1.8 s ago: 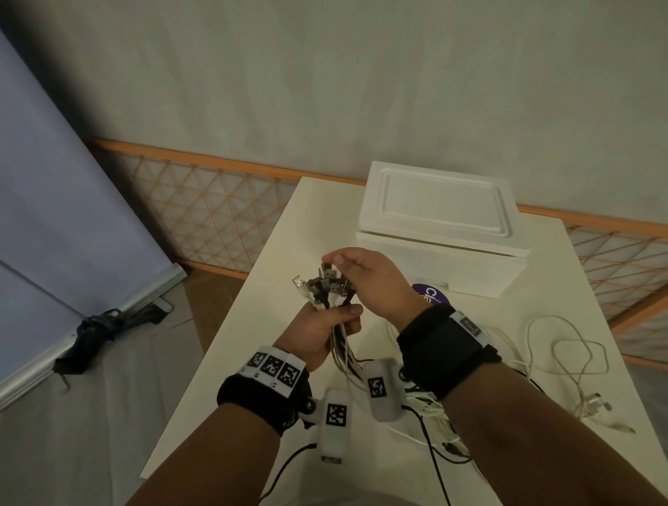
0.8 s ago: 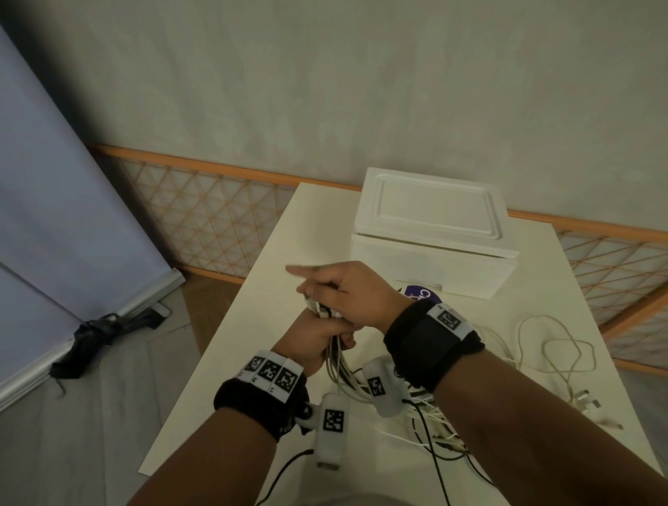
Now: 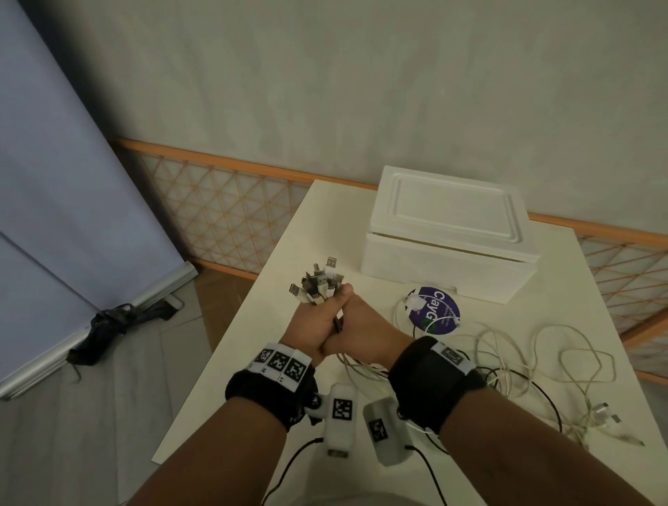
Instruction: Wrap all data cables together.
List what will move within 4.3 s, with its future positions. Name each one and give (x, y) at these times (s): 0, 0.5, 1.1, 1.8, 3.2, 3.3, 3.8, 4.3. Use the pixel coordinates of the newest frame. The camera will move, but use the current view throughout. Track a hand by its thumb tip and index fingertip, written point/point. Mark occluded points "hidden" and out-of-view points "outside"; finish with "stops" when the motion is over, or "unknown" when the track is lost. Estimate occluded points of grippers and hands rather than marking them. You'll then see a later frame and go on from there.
bundle of white and black data cables: (336, 321) (325, 293) (329, 303) (329, 297) (331, 314) (329, 315) (352, 314) (370, 352)
left hand: (345, 284)/(349, 282) (291, 260)/(321, 259) (328, 268)/(345, 275) (332, 257)/(352, 269) (326, 283)/(337, 293) (326, 286)/(334, 301) (339, 304)/(319, 262) unknown
right hand: (323, 344)/(313, 297) (315, 301)/(325, 295) (327, 318)/(329, 321) (328, 310)/(324, 309) (330, 321)/(330, 328) (330, 322)/(331, 330) (328, 313)/(330, 319) (324, 337)/(330, 339)

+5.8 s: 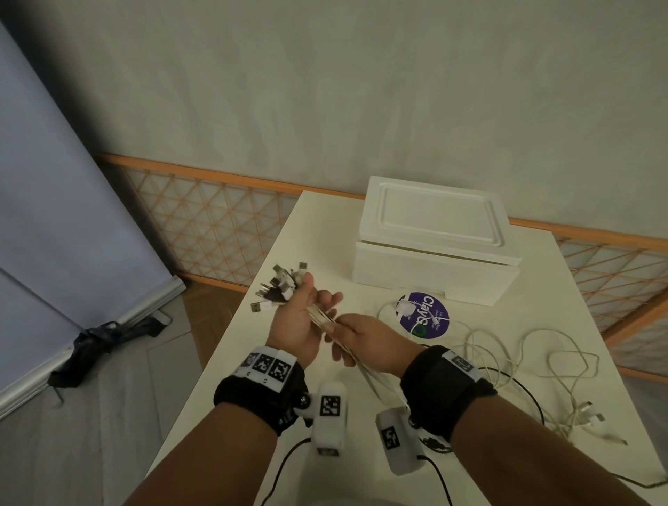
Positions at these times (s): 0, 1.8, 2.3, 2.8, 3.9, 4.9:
bundle of white and black data cables: (332, 329) (353, 364) (349, 370) (342, 363) (344, 363) (336, 355)
left hand: (309, 273)/(317, 298) (353, 300)/(352, 284) (359, 304)/(354, 304) (345, 298)/(339, 292) (355, 299)/(355, 307) (343, 288)/(353, 303)
right hand: (324, 323)/(331, 346) (316, 303)/(306, 273) (352, 296)/(334, 276) (325, 298)/(320, 295) (322, 258)/(319, 261) (298, 289)/(280, 271)

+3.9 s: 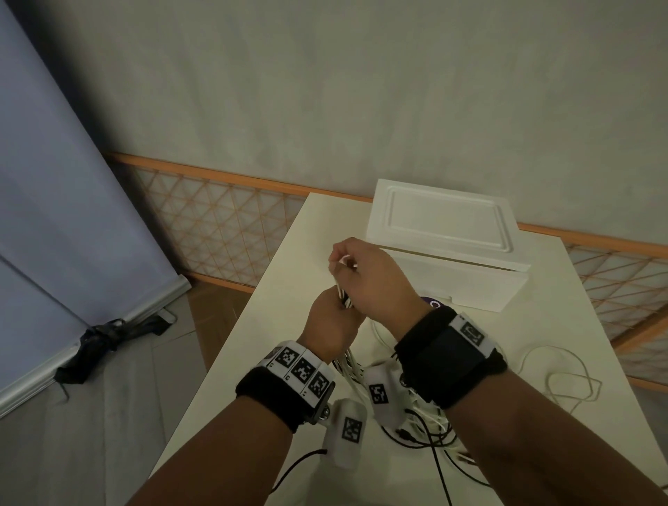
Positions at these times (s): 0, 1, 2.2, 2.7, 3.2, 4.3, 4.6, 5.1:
bundle of white and black data cables: (351, 367) (344, 359) (331, 330) (351, 361) (348, 359) (344, 355) (327, 332) (347, 309)
left hand: (363, 303)/(363, 310) (351, 291)/(361, 307) (324, 272)/(321, 304) (337, 311)/(337, 301) (344, 317)/(332, 307) (335, 295)/(346, 297) (317, 261)/(309, 291) (297, 292)/(290, 294)
right hand: (331, 261)/(328, 264) (306, 291)/(289, 273) (317, 350)/(323, 334) (334, 291)/(321, 268) (324, 290)/(316, 278) (295, 286)/(288, 249) (308, 354)/(312, 327) (358, 321)/(367, 319)

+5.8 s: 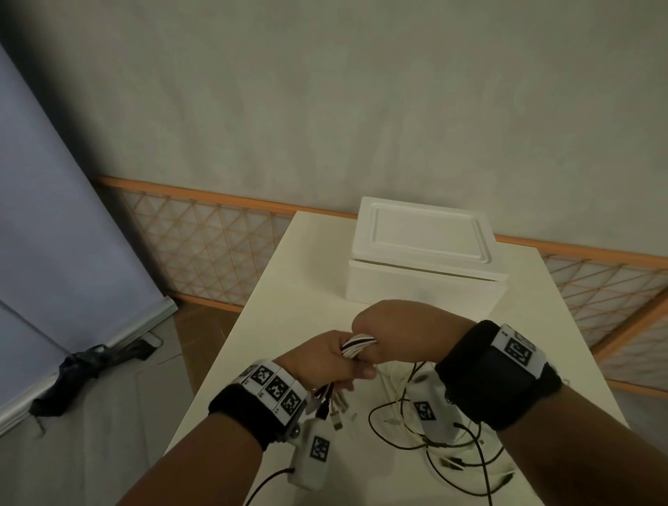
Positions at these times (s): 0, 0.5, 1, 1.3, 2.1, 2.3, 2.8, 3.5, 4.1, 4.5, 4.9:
bundle of white and black data cables: (357, 344) (364, 317) (359, 319) (350, 336) (320, 343) (331, 341) (393, 350) (387, 363) (391, 339) (376, 331) (384, 341)
left hand: (376, 375)/(368, 367) (364, 349)/(353, 351) (392, 377)/(399, 374) (380, 358)/(404, 316) (321, 338)/(331, 295) (346, 338)/(344, 301) (411, 381)/(397, 385) (406, 387)/(390, 397) (426, 369)/(402, 384) (408, 337)/(428, 341) (415, 337)/(431, 312)
right hand: (357, 349)/(371, 347) (373, 324)/(382, 313) (361, 313)/(359, 308) unknown

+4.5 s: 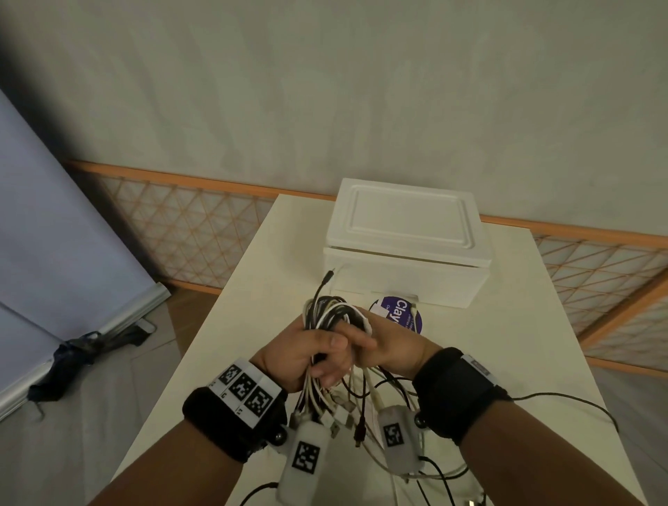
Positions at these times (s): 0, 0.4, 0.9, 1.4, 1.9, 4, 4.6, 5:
bundle of white and black data cables: (330, 329) (331, 343) (332, 352) (331, 351) (311, 342) (337, 338) (328, 328) (321, 332)
left hand: (357, 338)/(380, 342) (361, 340)/(387, 309) (358, 340)/(391, 307) (355, 343)/(384, 302) (333, 337)/(359, 301) (368, 332)/(375, 298) (351, 328)/(344, 314) (339, 330)/(328, 346)

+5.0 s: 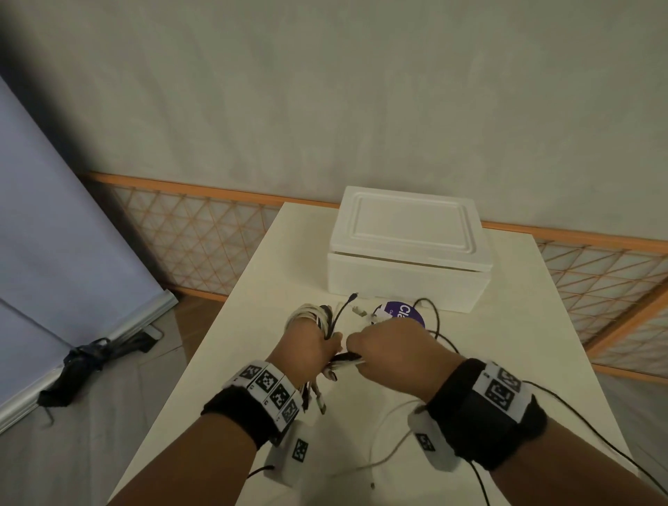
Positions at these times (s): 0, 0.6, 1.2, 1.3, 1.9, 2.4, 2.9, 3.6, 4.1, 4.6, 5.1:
bundle of white and black data cables: (325, 334) (344, 341) (340, 313) (321, 316) (333, 335) (312, 333) (295, 337) (300, 340) (301, 335) (310, 318) (321, 339)
left hand: (342, 332)/(331, 348) (364, 365)/(366, 367) (333, 324)/(331, 335) (313, 314)/(308, 336) (338, 345)/(327, 367) (315, 354)/(319, 331) (319, 367)/(310, 352) (297, 302)/(314, 307) (289, 302)/(305, 304) (307, 333)/(320, 333) (331, 363)/(336, 366)
right hand: (364, 359)/(360, 355) (358, 335)/(362, 333) (401, 358)/(399, 331) (440, 371)/(430, 352) (408, 318)/(404, 281) (318, 374)/(306, 311) (334, 357)/(327, 338) (368, 345)/(361, 338) (377, 346)/(373, 338) (412, 322)/(408, 311) (333, 351)/(312, 315)

